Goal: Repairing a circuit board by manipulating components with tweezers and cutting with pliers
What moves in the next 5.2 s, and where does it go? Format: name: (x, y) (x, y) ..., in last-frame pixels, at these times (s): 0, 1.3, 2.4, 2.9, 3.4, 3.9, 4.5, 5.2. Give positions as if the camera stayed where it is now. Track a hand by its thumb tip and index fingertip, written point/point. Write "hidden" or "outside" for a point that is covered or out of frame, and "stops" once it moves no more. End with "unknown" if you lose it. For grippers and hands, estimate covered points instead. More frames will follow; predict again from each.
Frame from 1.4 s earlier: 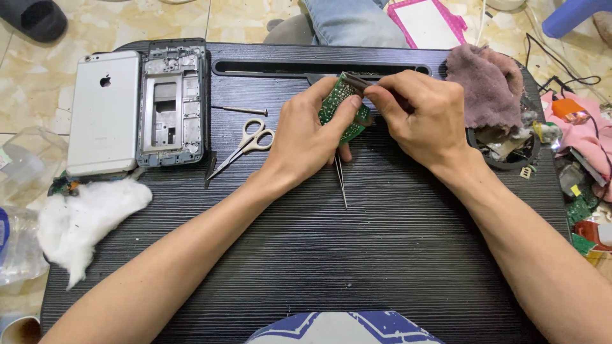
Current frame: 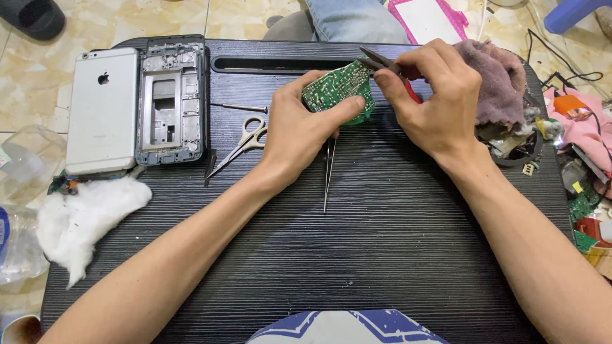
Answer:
green circuit board: (338, 93) (323, 82) stops
red-handled pliers: (394, 73) (378, 83) stops
left hand: (362, 98)/(351, 90) (338, 87)/(332, 76) (336, 86)/(323, 78) (339, 88)/(318, 66) (338, 88)/(322, 77) stops
right hand: (379, 66)/(397, 68) (368, 80)/(382, 85) (366, 82)/(382, 80) (359, 85)/(383, 80) (358, 89)/(380, 87) stops

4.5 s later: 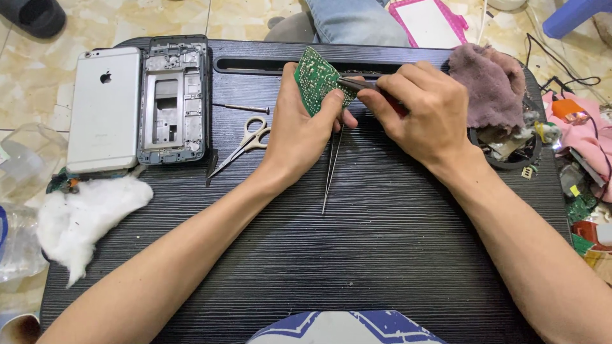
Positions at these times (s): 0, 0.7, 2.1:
green circuit board: (320, 82) (322, 82) (334, 99)
left hand: (340, 89)/(326, 79) (341, 89)/(329, 78) (351, 88)/(354, 80)
right hand: (359, 89)/(380, 90) (362, 88)/(380, 86) (376, 76)/(379, 82)

